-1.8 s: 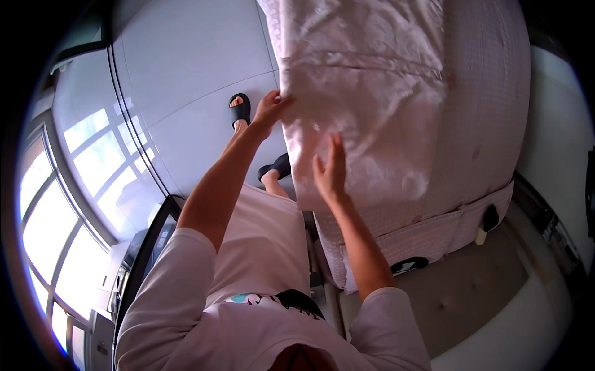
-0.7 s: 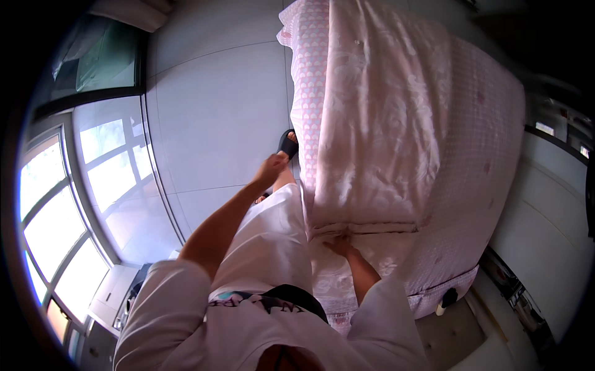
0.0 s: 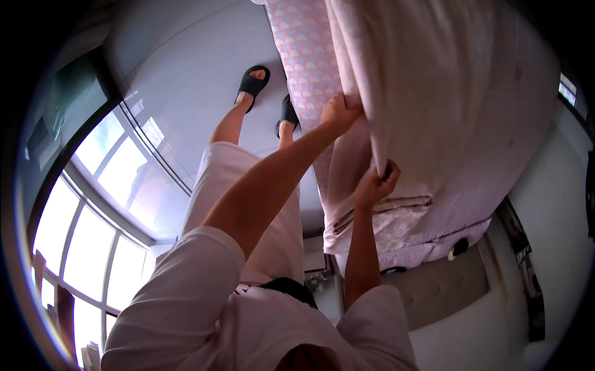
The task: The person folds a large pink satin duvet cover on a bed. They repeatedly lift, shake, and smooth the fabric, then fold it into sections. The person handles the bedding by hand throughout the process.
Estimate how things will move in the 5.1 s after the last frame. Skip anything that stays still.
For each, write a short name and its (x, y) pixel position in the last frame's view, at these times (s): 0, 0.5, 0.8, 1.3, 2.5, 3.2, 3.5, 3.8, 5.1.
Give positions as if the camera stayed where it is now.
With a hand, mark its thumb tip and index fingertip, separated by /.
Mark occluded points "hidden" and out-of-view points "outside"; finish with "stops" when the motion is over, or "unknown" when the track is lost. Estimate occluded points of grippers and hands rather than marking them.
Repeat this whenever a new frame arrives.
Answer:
pink satin duvet cover: (409, 102) (381, 112) (378, 117) (393, 100) (406, 23) outside outside outside (430, 106)
left hand: (359, 109)/(342, 100) (309, 91)/(308, 97) (322, 86)/(313, 84) (320, 46)/(312, 46) outside outside outside outside (364, 30)/(401, 57)
right hand: (380, 165)/(386, 161) (389, 151)/(400, 152) (455, 130)/(454, 131) (459, 95)/(475, 93) (454, 21)/(474, 25) outside outside/(484, 0) outside/(484, 0) (443, 98)/(432, 92)

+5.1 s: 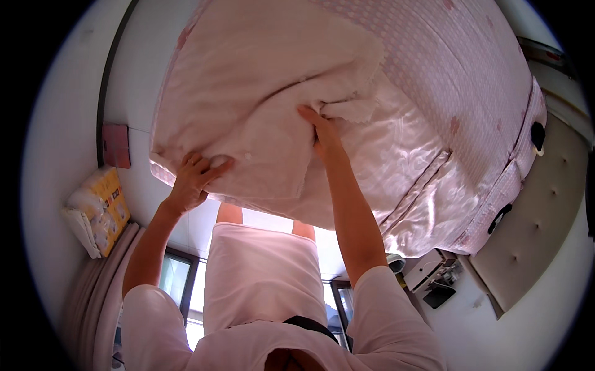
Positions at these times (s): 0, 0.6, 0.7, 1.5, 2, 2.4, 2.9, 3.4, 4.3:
pink satin duvet cover: (302, 130) (321, 139) (320, 139) (353, 158) (358, 161) (347, 155) (328, 138) (324, 139) (313, 145)
left hand: (206, 180)/(231, 163) (237, 213)/(257, 199) (238, 213)/(253, 193) (191, 135)/(170, 117) (189, 135)/(161, 119) (189, 139)/(160, 122) (190, 137)/(174, 123) (199, 145)/(184, 131) (202, 152)/(189, 139)
right hand: (302, 109)/(304, 104) (352, 160)/(354, 151) (349, 156)/(354, 148) (391, 196)/(415, 208) (409, 205)/(417, 203) (387, 193)/(408, 187) (328, 171)/(330, 163) (375, 175)/(371, 168) (344, 217)/(344, 209)

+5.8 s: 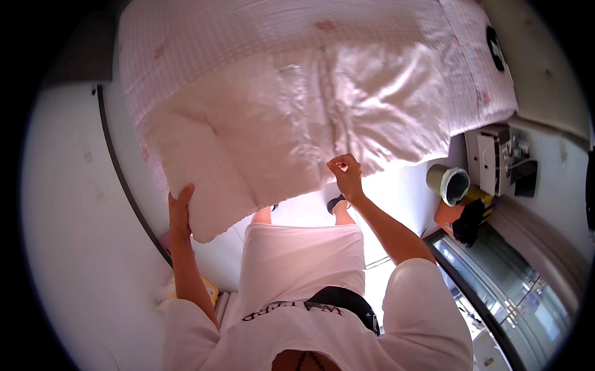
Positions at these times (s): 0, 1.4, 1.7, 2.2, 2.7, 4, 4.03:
pink satin duvet cover: (288, 125) (394, 100) (397, 100) (391, 99) (393, 100) (403, 101) (408, 101)
left hand: (190, 185)/(188, 175) (395, 144)/(393, 113) (390, 139)/(393, 109) (388, 139)/(385, 109) (398, 141)/(396, 114) (374, 129)/(351, 122) (380, 130)/(356, 123)
right hand: (330, 165)/(333, 164) (460, 209)/(461, 212) (459, 206)/(459, 207) (462, 204)/(462, 212) (461, 191)/(465, 190) (452, 121)/(446, 113) (458, 122)/(452, 114)

